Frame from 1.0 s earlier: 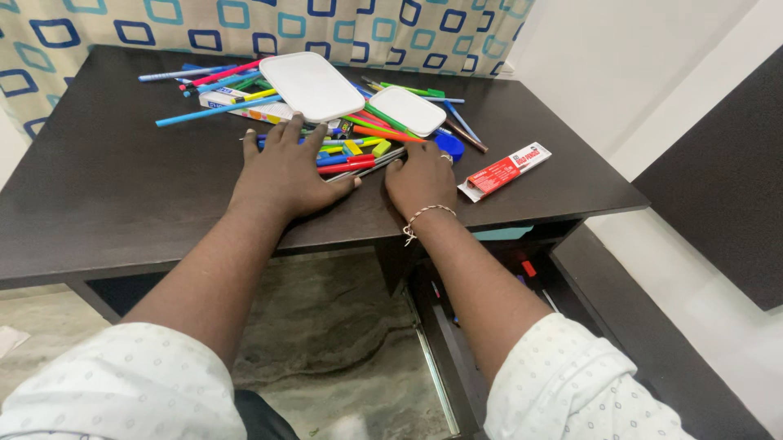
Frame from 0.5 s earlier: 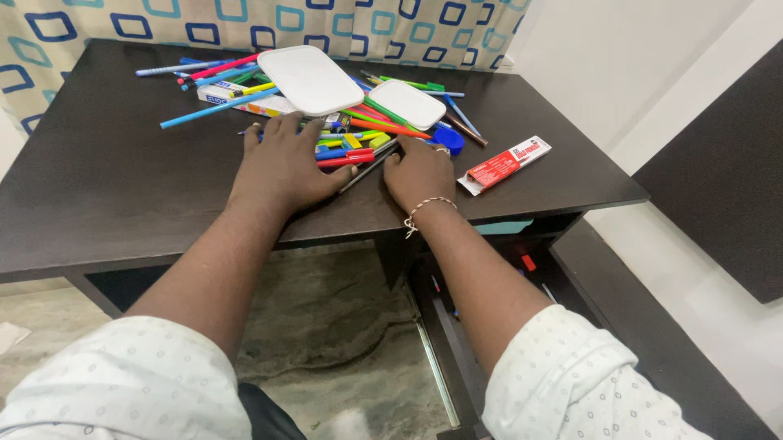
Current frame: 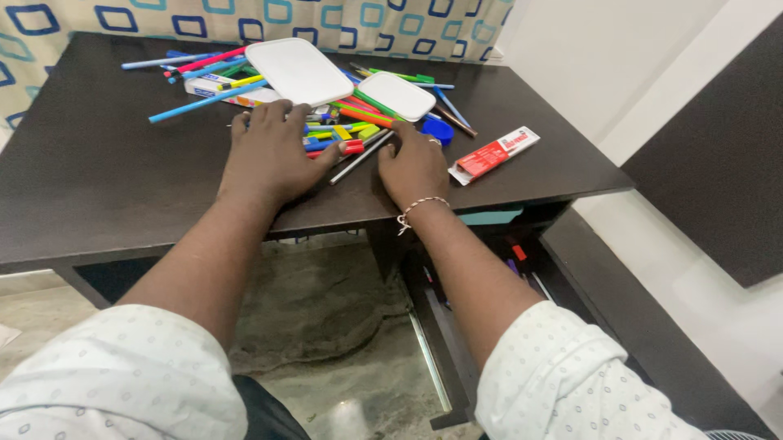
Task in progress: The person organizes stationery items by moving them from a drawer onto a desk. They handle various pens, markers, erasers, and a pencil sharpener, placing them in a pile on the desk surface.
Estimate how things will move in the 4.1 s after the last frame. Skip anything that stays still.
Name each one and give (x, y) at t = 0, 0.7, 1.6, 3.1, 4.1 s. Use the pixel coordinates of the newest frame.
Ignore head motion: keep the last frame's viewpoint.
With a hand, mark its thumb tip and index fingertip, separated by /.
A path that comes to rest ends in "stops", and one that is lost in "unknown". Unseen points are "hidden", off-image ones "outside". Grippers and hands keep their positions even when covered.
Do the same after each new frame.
left hand: (337, 150)/(298, 109) (337, 158)/(309, 123) (338, 232)/(301, 189) (459, 369)/(454, 340) (478, 389)/(466, 367)
right hand: (388, 146)/(395, 125) (378, 199)/(384, 163) (481, 322)/(480, 317) (476, 348)/(474, 329) (481, 351)/(487, 334)

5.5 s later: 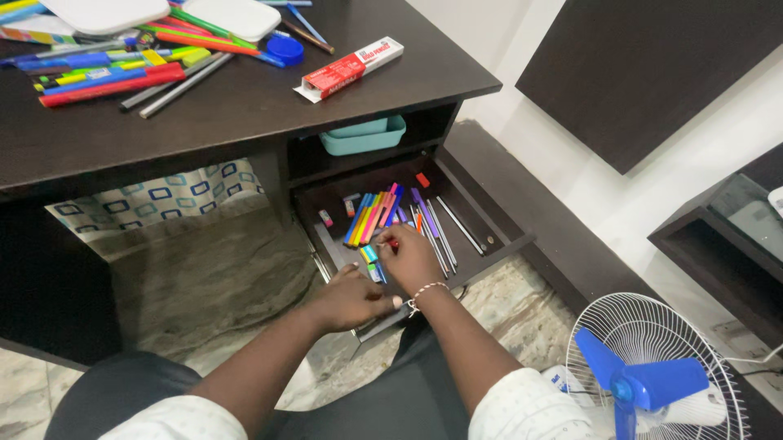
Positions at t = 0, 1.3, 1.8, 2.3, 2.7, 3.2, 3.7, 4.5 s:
orange pencil: hidden (283, 149) (52, 82) (40, 81) (72, 42) (61, 23) (58, 23) (112, 38)
pink pen with red cap: (391, 243) (342, 197) (204, 122) (75, 94) (60, 66) (62, 35) (69, 37) hidden
bunch of red, blue and yellow pens: (108, 75) (108, 75) (108, 75) (108, 75) (108, 75) (86, 59) (92, 64) (123, 77)
left hand: (394, 306)/(373, 313) (215, 69)/(237, 86) outside outside (2, 34)/outside (47, 46)/(20, 32) (52, 74)/(10, 28) (84, 75)/(47, 6)
right hand: (383, 247)/(382, 241) (348, 202)/(344, 193) (215, 112)/(211, 94) (126, 93)/(107, 87) (138, 78)/(117, 72) (140, 68)/(124, 57) (99, 89)/(113, 56) (162, 36)/(143, 14)

